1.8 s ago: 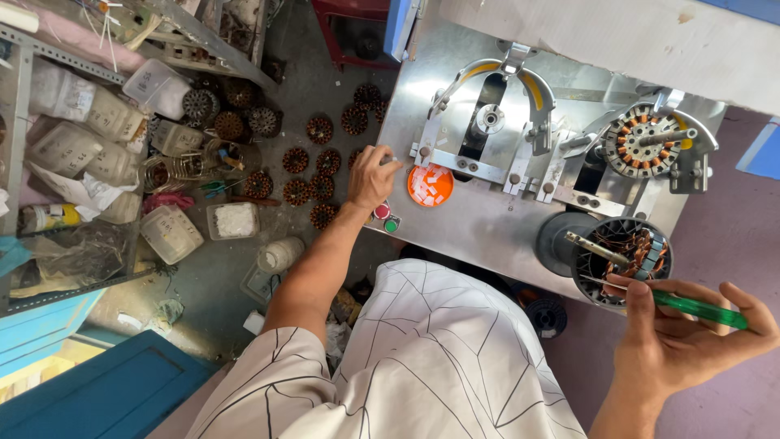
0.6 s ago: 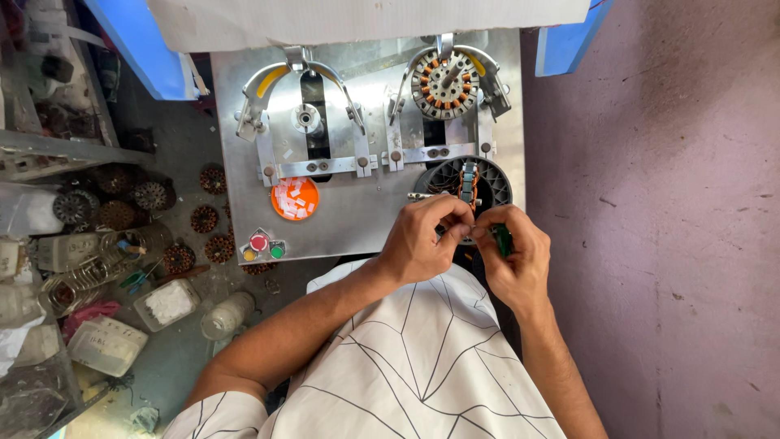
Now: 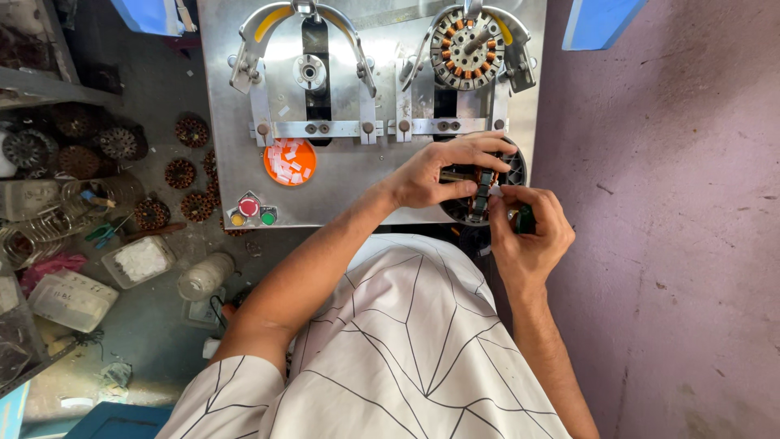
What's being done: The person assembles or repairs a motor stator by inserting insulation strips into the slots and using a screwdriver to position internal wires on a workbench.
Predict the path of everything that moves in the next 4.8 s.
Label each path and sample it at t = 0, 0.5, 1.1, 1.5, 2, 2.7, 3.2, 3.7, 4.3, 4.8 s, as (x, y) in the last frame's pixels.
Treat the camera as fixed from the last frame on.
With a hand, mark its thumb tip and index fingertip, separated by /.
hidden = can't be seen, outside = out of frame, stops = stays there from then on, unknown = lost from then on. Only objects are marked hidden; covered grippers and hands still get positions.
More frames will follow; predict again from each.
green-handled screwdriver: (524, 221) (515, 211) (537, 191) (530, 184) (579, 201) (537, 213) (568, 171) (583, 195) (528, 210) (491, 216)
copper-wound stator with blue-grey rim: (484, 189) (483, 189) (479, 191) (478, 195) (486, 189) (489, 195) (487, 197) (491, 172) stops
left hand: (478, 194)/(505, 169) (483, 192)/(506, 174) (479, 196)/(502, 170) (474, 204)/(498, 171) (483, 236)/(515, 136) (476, 198)/(502, 173) (483, 189)/(504, 173) (392, 156)/(387, 151) (300, 163)/(294, 161) (308, 164)/(304, 163)
right hand: (500, 195)/(506, 189) (500, 191)/(503, 187) (501, 194)/(502, 186) (494, 192)/(501, 184) (581, 195)/(612, 191) (513, 201)/(559, 209) (532, 170)/(590, 149) (532, 184)/(590, 181) (496, 206)/(547, 200) (477, 196)/(487, 176)

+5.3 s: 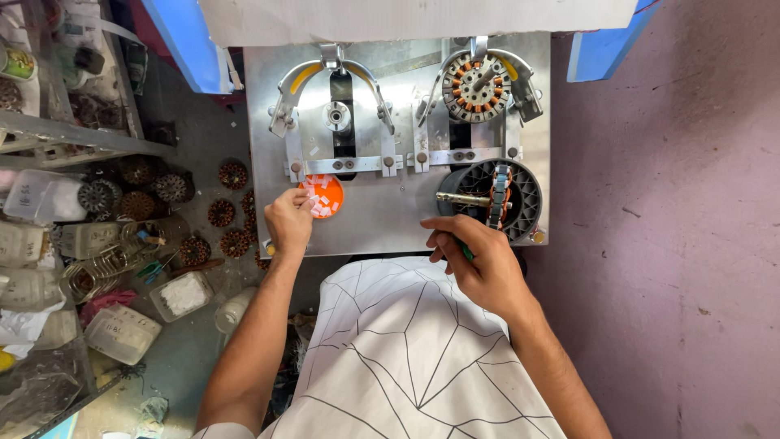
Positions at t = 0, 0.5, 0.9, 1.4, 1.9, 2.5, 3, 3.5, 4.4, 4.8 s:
green-handled screwdriver: (464, 249) (454, 248) (457, 237) (512, 244) (528, 250) (514, 246) (510, 236) (538, 215) (537, 207) (546, 213)
copper-wound stator with blue-grey rim: (498, 199) (498, 199) (498, 199) (498, 199) (489, 214) (487, 216) (490, 213) (486, 215) (488, 215) (491, 211)
small white insulation strip: (308, 195) (307, 192) (417, 219) (481, 227) (501, 221) (497, 215) (496, 207) hidden hidden hidden
left hand: (313, 197)/(305, 189) (308, 194)/(304, 184) (408, 220)/(404, 196) (473, 227)/(473, 220) (478, 217)/(501, 184) (484, 222)/(502, 200) (486, 215)/(502, 199) (485, 215)/(503, 192) (480, 231)/(502, 197) (481, 224)/(503, 165)
right hand: (445, 239)/(425, 224) (437, 244)/(420, 230) (420, 237)/(423, 217) (492, 225)/(495, 222) (505, 226)/(511, 223) (501, 221)/(505, 220) (497, 221)/(501, 213) (502, 223)/(504, 212) (499, 219)/(504, 212) (509, 209)/(519, 192)

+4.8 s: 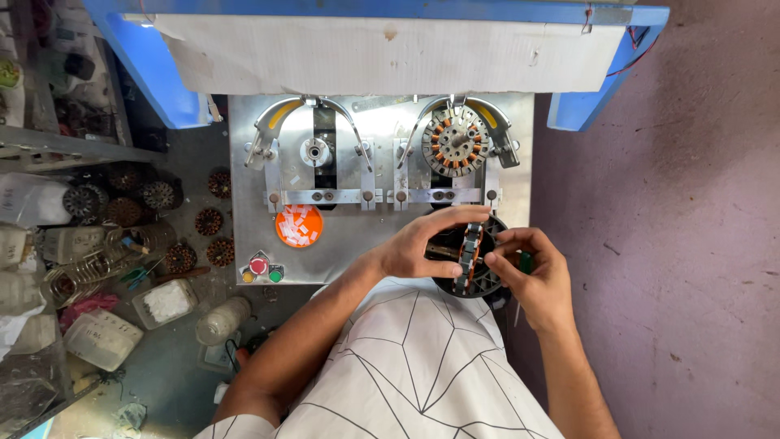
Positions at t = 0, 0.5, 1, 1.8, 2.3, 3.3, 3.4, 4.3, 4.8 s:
green-handled screwdriver: (524, 263) (511, 262) (506, 182) (499, 90) (520, 154) (564, 290) (555, 283) hidden hidden
copper-wound stator with blue-grey rim: (470, 256) (473, 245) (467, 246) (469, 244) (469, 244) (480, 241) (485, 232) (202, 282) (257, 187)
left hand: (458, 272)/(484, 216) (456, 282)/(475, 209) (455, 258)/(470, 208) (469, 152)/(423, 116) (470, 153)/(432, 120) (453, 252)/(449, 236) (456, 238)/(456, 229) (192, 308)/(191, 305) (246, 340)/(227, 328)
right hand: (489, 256)/(500, 239) (479, 267)/(486, 238) (482, 253)/(484, 249) (484, 88)/(484, 90) (484, 54)/(473, 52) (498, 260)/(507, 235) (493, 261)/(490, 237) (217, 289)/(218, 295) (253, 191)/(252, 190)

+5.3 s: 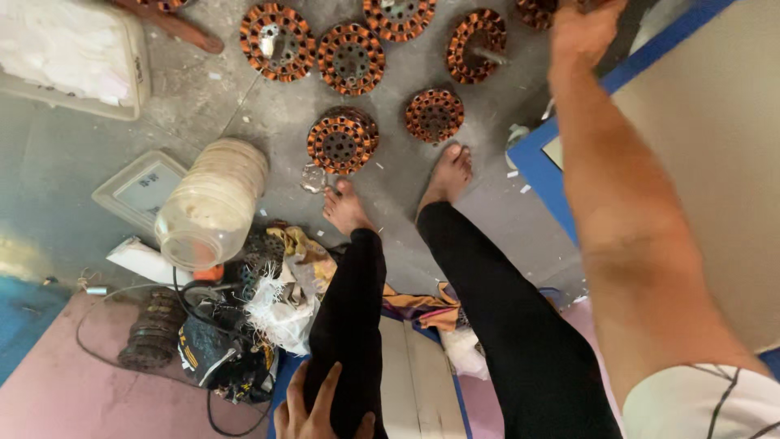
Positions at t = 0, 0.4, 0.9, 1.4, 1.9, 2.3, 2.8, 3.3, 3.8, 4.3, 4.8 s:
copper-wound stator with brown rim: (477, 46) (444, 59) (482, 273) outside outside outside outside outside outside outside outside
left hand: (366, 420)/(335, 363) (384, 380)/(352, 335) (528, 296)/(405, 223) outside outside outside outside outside outside outside (740, 378)/(757, 367)
right hand: (556, 15)/(602, 26) (450, 65)/(460, 77) (467, 324)/(458, 311) outside outside outside outside outside outside outside outside

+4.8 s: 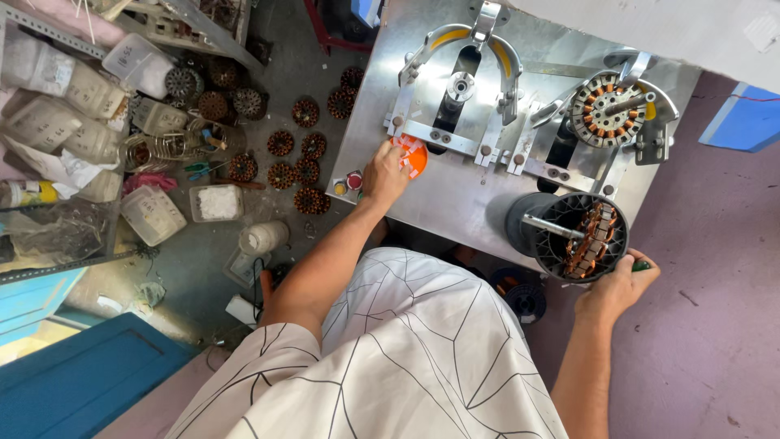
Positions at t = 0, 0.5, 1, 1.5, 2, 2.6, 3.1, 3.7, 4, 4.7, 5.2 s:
green-handled screwdriver: (639, 265) (561, 261) (559, 270) (594, 274) (598, 271) (581, 258) (616, 232) (685, 272) (659, 284) (662, 271) (653, 243)
copper-wound stator with brown rim: (591, 239) (591, 239) (591, 239) (591, 239) (575, 229) (558, 223) (554, 229) (570, 235) (593, 229) (590, 237) (574, 246)
small white insulation strip: hidden (455, 171) (537, 242) (572, 254) (573, 245) (570, 239) hidden hidden hidden hidden hidden
left hand: (409, 166)/(404, 155) (452, 173)/(450, 167) (523, 240)/(531, 233) (561, 256)/(561, 243) (559, 245)/(583, 224) (559, 232)/(585, 211) (552, 248)/(586, 204) (561, 284)/(599, 185) (559, 272)/(609, 201) (566, 234)/(595, 221) (569, 235)/(592, 213)
right hand: (625, 261)/(631, 255) (550, 242)/(550, 233) (544, 250)/(549, 242) (580, 261)/(590, 255) (575, 250)/(584, 248) (571, 251)/(579, 240) (573, 241)/(580, 231) (700, 256)/(732, 259) (619, 262)/(699, 285) (620, 252)/(697, 262) (607, 231)/(679, 224)

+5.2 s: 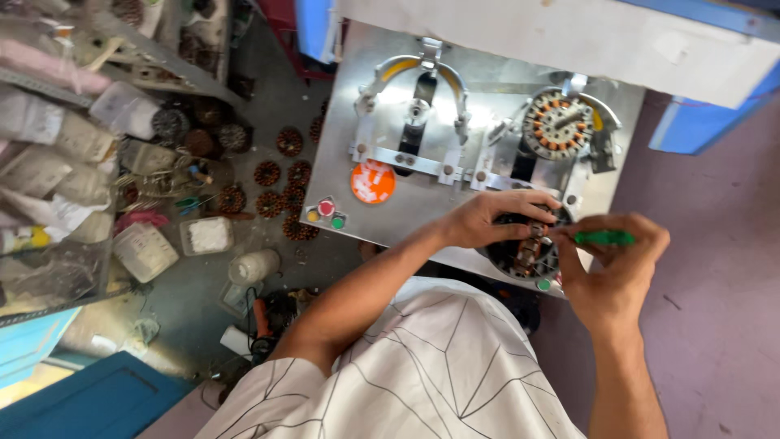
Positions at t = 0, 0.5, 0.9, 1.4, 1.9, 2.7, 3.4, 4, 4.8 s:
green-handled screwdriver: (597, 238) (636, 272) (530, 266) (526, 272) (532, 280) (594, 275) (568, 289) (566, 282) (553, 265)
copper-wound stator with brown rim: (530, 246) (555, 232) (555, 232) (555, 232) (555, 232) (555, 232) (555, 232) (529, 245) (530, 247)
small white insulation strip: hidden hidden (447, 200) (495, 260) (496, 264) hidden hidden hidden hidden
small white insulation strip: hidden hidden hidden hidden hidden (394, 184) (537, 267) (541, 252) hidden
left hand: (528, 236)/(547, 214) (381, 186)/(376, 183) (441, 205)/(441, 202) (490, 261)/(492, 255) (491, 257)/(499, 248) (401, 189)/(397, 178) (528, 262)/(533, 254) (527, 250)/(553, 230) (530, 245)/(551, 233)
right hand: (558, 230)/(616, 218) (592, 257)/(654, 269) (507, 252)/(509, 232) (492, 269)/(503, 263) (495, 274)/(502, 267) (563, 255)/(562, 247) (546, 266)/(549, 263) (543, 256)/(551, 252) (543, 257)/(547, 245)

